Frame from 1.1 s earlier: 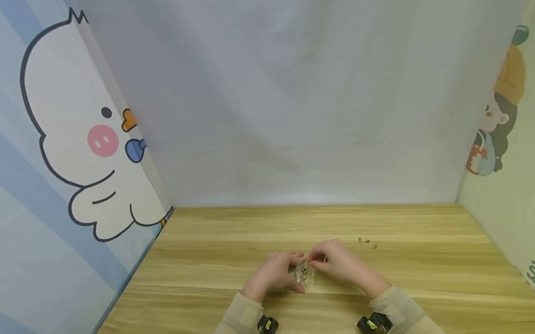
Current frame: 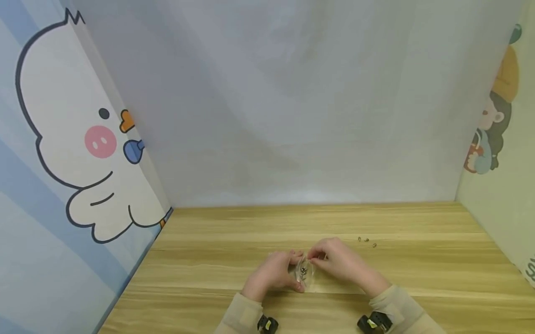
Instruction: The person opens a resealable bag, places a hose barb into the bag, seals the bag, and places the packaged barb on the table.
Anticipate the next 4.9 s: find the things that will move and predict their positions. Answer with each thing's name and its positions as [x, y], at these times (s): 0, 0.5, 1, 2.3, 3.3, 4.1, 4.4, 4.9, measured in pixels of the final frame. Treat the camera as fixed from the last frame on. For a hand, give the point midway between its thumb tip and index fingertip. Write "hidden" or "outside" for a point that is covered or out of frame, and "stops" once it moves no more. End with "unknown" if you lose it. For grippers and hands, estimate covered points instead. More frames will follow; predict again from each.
small metal hose barb: [374, 245] [374, 245] hidden [372, 242] [373, 244] [370, 244] [369, 244] [363, 245]
right hand: [304, 255] [314, 248] [352, 235] [363, 240] [363, 241] [362, 240] [360, 240] [354, 240]

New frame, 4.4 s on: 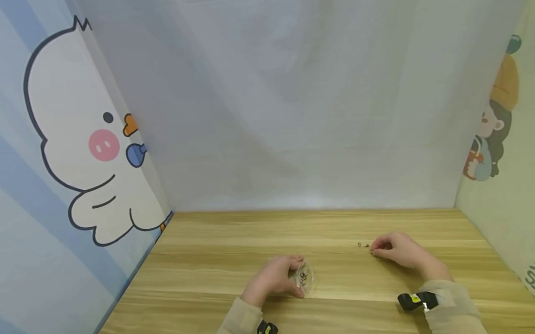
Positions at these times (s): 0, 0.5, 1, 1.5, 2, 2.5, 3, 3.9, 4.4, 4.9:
small metal hose barb: [370, 251] [364, 252] [351, 253] [329, 262] [312, 266] [308, 264] hidden hidden hidden hidden
right hand: [362, 247] [355, 248] [343, 249] [323, 257] [307, 261] [304, 260] [305, 259] [345, 237] [355, 240] [356, 242]

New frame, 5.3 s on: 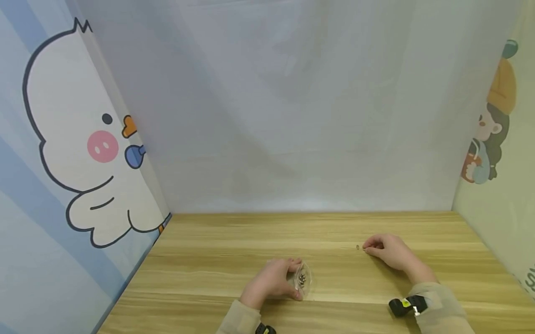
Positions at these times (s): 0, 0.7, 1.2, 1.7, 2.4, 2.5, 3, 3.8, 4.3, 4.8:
small metal hose barb: [364, 249] [358, 248] [345, 249] [322, 259] [309, 275] [309, 274] hidden hidden hidden hidden
right hand: [355, 244] [349, 243] [337, 245] [317, 254] [305, 269] [305, 269] [303, 270] [316, 259] [347, 238] [348, 242]

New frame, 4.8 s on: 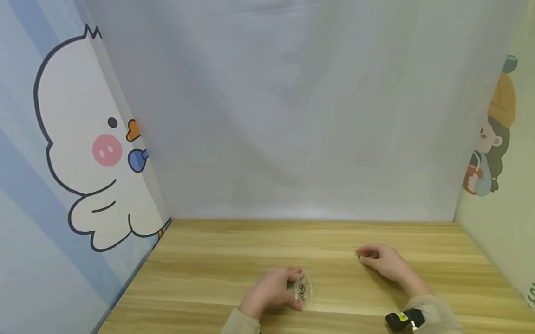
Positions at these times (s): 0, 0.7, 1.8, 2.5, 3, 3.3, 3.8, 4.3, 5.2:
small metal hose barb: [359, 257] [359, 260] [356, 263] [319, 274] [309, 278] [308, 278] hidden hidden hidden
left hand: [298, 286] [298, 286] [297, 286] [298, 286] [298, 286] [298, 287] [298, 286] [300, 283] [297, 263]
right hand: [349, 251] [350, 254] [348, 257] [313, 269] [304, 273] [304, 273] [305, 287] [300, 301] [314, 279]

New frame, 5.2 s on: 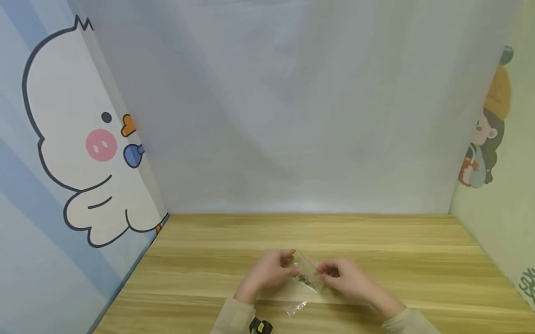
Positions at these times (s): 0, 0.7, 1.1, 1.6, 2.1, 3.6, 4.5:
clear resealable plastic bag: [303, 281] [310, 262] [316, 254] [318, 255] [319, 263] [320, 276] [322, 278]
left hand: [294, 256] [297, 241] [301, 233] [301, 233] [304, 238] [311, 252] [307, 245]
right hand: [312, 271] [323, 237] [331, 234] [332, 234] [328, 242] [324, 256] [326, 248]

